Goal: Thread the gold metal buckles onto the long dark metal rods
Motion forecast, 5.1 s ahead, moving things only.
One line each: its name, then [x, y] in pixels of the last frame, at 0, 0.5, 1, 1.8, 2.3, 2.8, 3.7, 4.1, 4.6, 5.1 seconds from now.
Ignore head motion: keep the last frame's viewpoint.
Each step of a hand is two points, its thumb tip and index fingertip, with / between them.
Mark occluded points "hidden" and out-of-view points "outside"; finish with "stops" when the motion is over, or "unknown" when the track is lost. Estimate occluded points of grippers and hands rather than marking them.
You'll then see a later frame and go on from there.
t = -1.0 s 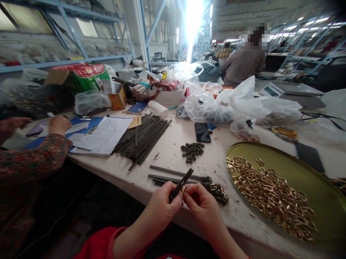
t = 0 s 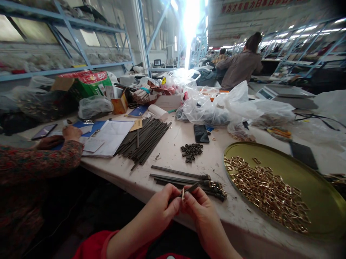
long dark strap: [183, 194] [179, 189] [177, 194] [182, 199] [183, 194] [185, 195] [183, 170] [187, 176] [190, 179] [190, 181]
gold metal buckle: [183, 194] [181, 188] [181, 192] [186, 198] [187, 192] [188, 192] [185, 169] [189, 174] stops
small dark loop: hidden hidden hidden hidden hidden hidden hidden [194, 159] [194, 178] [194, 182]
left hand: [182, 199]/[184, 202] [183, 189]/[178, 195] [183, 195]/[181, 199] [187, 201]/[188, 203] [182, 195]/[185, 200] [186, 197]/[192, 181] [184, 168]/[182, 173] [187, 175]/[185, 179] [190, 178]/[190, 182] [191, 184]/[191, 189]
right hand: [185, 193]/[185, 190] [185, 191]/[184, 190] [183, 203]/[181, 201] [189, 202]/[188, 202] [193, 197]/[187, 191] [191, 192]/[190, 189] [194, 156]/[193, 159] [194, 160]/[194, 160] [195, 176]/[197, 181] [195, 182]/[196, 182]

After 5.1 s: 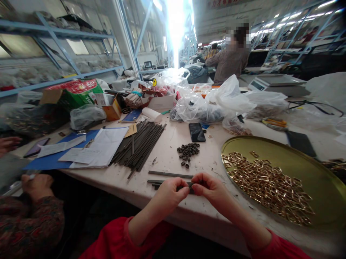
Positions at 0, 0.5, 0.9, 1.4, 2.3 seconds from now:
long dark strap: [187, 186] [185, 186] [187, 199] [189, 199] [189, 207]
gold metal buckle: [186, 181] [186, 181] [192, 193] [200, 195] [196, 205]
small dark loop: [191, 186] [190, 188] [187, 202] hidden hidden
left hand: [188, 189]/[188, 194] [184, 187]/[187, 176] [189, 196]/[188, 176] [190, 200]/[189, 202] [186, 209]/[185, 209]
right hand: [192, 187]/[193, 186] [194, 181]/[189, 184] [189, 196]/[183, 188] [192, 195]/[191, 191] [190, 208]/[191, 205]

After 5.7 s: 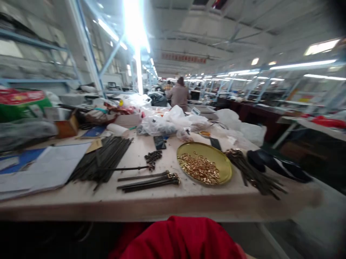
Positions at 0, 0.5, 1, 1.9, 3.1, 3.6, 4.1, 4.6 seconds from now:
long dark strap: [130, 169] [130, 169] [124, 164] [162, 195] [152, 205] [155, 216] [159, 220] [161, 205]
gold metal buckle: [151, 167] [151, 167] [151, 165] [167, 191] [168, 200] [170, 209] [172, 215] [167, 204]
small dark loop: hidden hidden hidden [163, 192] hidden [157, 213] [161, 217] [163, 202]

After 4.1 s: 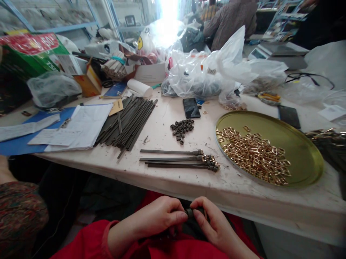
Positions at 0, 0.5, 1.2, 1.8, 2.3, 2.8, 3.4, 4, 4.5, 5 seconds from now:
long dark strap: [187, 213] [191, 198] [194, 199] [191, 162] hidden hidden hidden hidden hidden hidden
gold metal buckle: [204, 213] [199, 200] [199, 194] [203, 166] hidden hidden hidden hidden hidden hidden
small dark loop: [190, 213] [194, 199] hidden hidden hidden hidden hidden hidden hidden hidden
long dark strap: hidden hidden hidden hidden hidden [130, 110] [170, 163] [158, 165] [176, 173] [179, 189]
small dark loop: [182, 142] [182, 142] [182, 142] [182, 142] [182, 142] [182, 142] [182, 142] [183, 143] [190, 159] [198, 173]
left hand: [187, 218]/[187, 226] [188, 202]/[187, 209] [200, 201]/[193, 206] [191, 163]/[187, 169] [146, 119]/[145, 120] [139, 114]/[136, 113] [168, 172]/[174, 169] [161, 164]/[168, 162] [173, 175]/[179, 182] [177, 200]/[188, 200]
right hand: [195, 213]/[191, 214] [203, 197]/[192, 195] [203, 200]/[197, 183] [198, 167]/[194, 161] unknown

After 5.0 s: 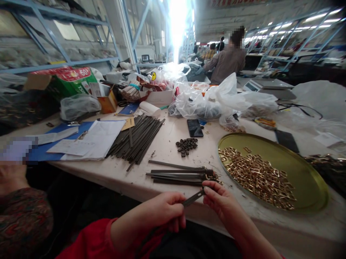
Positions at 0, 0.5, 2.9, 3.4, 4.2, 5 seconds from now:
long dark strap: [186, 204] [182, 210] [196, 180] [189, 179] [187, 181] [186, 182]
gold metal buckle: hidden hidden [221, 149] [195, 188] stops
left hand: [184, 214]/[194, 215] [181, 216]/[191, 214] [194, 181]/[195, 192] [193, 184]/[192, 191] [190, 186]/[190, 192] [190, 187]/[188, 194]
right hand: [203, 189]/[203, 186] [205, 187]/[205, 185] [224, 157]/[225, 158] [194, 191]/[196, 193] [193, 185]/[191, 186] [196, 183]/[192, 184]

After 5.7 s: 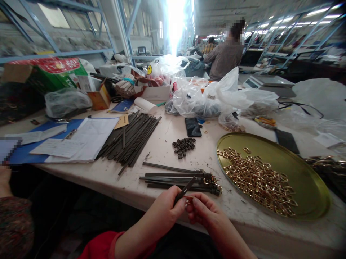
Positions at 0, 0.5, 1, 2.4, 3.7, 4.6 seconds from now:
long dark strap: [182, 193] [182, 191] [178, 190] [184, 200] stops
left hand: [185, 198]/[185, 204] [187, 198]/[184, 207] [186, 196]/[183, 203] [187, 205]/[190, 207] [193, 205]/[192, 209] [190, 207]/[188, 213]
right hand: [194, 197]/[187, 199] [191, 202]/[194, 202] [187, 205]/[185, 203] [195, 199]/[192, 203] [188, 206]/[190, 201] [186, 212]/[187, 211]

